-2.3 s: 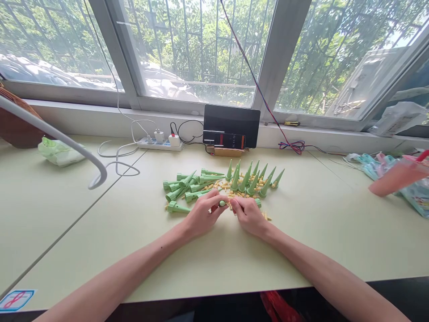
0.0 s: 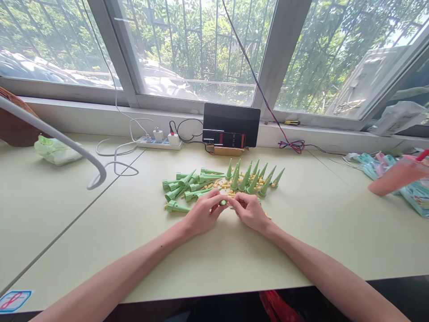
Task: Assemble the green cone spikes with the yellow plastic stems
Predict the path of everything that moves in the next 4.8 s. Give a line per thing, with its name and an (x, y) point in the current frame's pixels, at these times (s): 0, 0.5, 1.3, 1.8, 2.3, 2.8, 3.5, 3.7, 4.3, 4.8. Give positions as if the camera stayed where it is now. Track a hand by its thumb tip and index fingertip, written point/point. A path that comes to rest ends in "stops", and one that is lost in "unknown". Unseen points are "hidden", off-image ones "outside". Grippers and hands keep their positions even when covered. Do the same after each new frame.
left hand: (226, 204)/(232, 203) (230, 212)/(231, 200) (227, 207)/(229, 199) (227, 207)/(229, 199) (228, 206)/(229, 197) (228, 206)/(231, 194) (228, 205)/(225, 191) stops
right hand: (229, 199)/(235, 210) (230, 199)/(236, 212) (228, 202)/(231, 213) (228, 199)/(234, 212) (230, 198)/(234, 212) (231, 195)/(234, 208) (232, 197)/(235, 209) (230, 199)/(234, 211) (227, 203)/(229, 215) (227, 202)/(227, 214)

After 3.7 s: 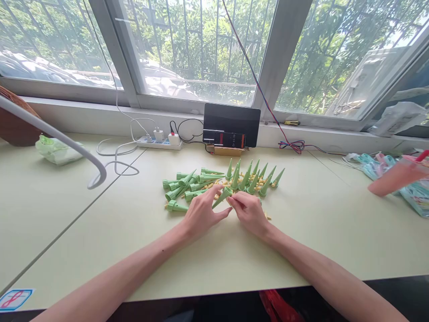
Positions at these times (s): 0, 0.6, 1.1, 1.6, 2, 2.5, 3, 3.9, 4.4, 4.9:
green plastic cone spike: (223, 196) (223, 197) (223, 197) (223, 196) (223, 196) (223, 194) (221, 198) (219, 199) (229, 192) (234, 195)
yellow plastic stem: (230, 198) (227, 201) (225, 204) (225, 205) (225, 206) (226, 205) (226, 206) (225, 205) stops
left hand: (226, 207)/(225, 188) (225, 206)/(228, 189) (225, 206)/(227, 190) (225, 205)/(225, 192) (227, 207)/(225, 193) (227, 206)/(230, 186) (227, 207)/(227, 196) (225, 207)/(225, 193) (227, 202)/(229, 189) (224, 205)/(233, 186)
right hand: (230, 199)/(234, 211) (227, 203)/(229, 215) (228, 202)/(227, 214) (228, 201)/(225, 212) (228, 200)/(226, 213) (228, 199)/(229, 212) (228, 200)/(226, 212) (228, 198)/(224, 212) (229, 200)/(230, 213) (228, 202)/(229, 214)

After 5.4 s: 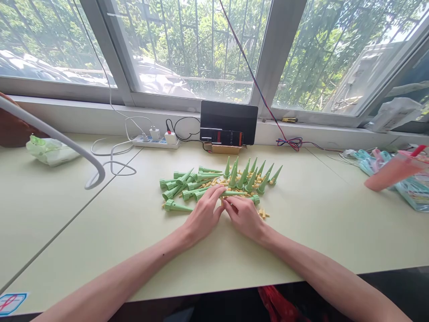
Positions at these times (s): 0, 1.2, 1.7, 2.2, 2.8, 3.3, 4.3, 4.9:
green plastic cone spike: (231, 193) (222, 194) (219, 196) (219, 194) (226, 189) (223, 192) stops
left hand: (220, 204)/(229, 190) (227, 202)/(226, 189) (226, 202)/(223, 196) (227, 203)/(225, 192) (222, 201)/(224, 190) (221, 205)/(221, 194) (221, 210)/(222, 187) (220, 205)/(223, 191)
right hand: (225, 202)/(227, 213) (226, 197)/(224, 208) (226, 196)/(223, 207) (227, 198)/(225, 210) (231, 194)/(231, 205) (227, 200)/(228, 210) (223, 204)/(226, 215) (223, 203)/(223, 215)

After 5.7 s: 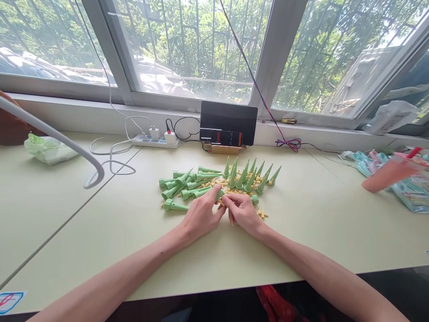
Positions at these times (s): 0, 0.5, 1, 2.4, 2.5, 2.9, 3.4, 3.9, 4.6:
green plastic cone spike: (220, 194) (219, 194) (218, 193) (215, 203) stops
left hand: (222, 204)/(224, 188) (223, 204)/(223, 186) (222, 202)/(222, 185) (222, 188)/(222, 185) (222, 188)/(222, 186) (222, 189)/(221, 188) (224, 193)/(222, 190) stops
right hand: (222, 198)/(217, 207) (224, 195)/(219, 206) (225, 193)/(219, 205) (225, 197)/(223, 190) (226, 197)/(222, 192) (225, 198)/(222, 198) (226, 201)/(226, 206) (224, 202)/(226, 209) (224, 202)/(226, 210)

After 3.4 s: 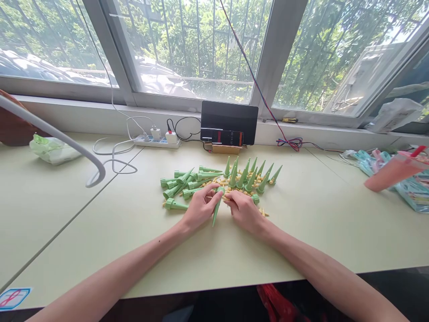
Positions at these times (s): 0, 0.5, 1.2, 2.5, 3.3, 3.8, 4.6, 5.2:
right hand: (227, 200)/(227, 205) (225, 201)/(226, 208) (225, 201)/(227, 210) (225, 200)/(231, 208) (227, 202)/(235, 210) (224, 204)/(229, 214) (224, 199)/(226, 210) (228, 192)/(224, 210)

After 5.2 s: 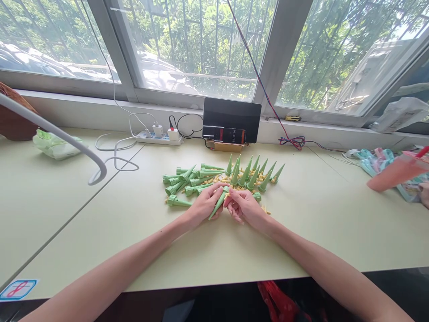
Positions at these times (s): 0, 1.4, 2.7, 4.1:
left hand: (228, 187)/(232, 186) (224, 185)/(228, 183) (217, 190)/(220, 187) (223, 201)/(225, 193)
right hand: (230, 190)/(225, 208) (230, 189)/(229, 205) (241, 183)/(238, 183) (236, 186)/(231, 190)

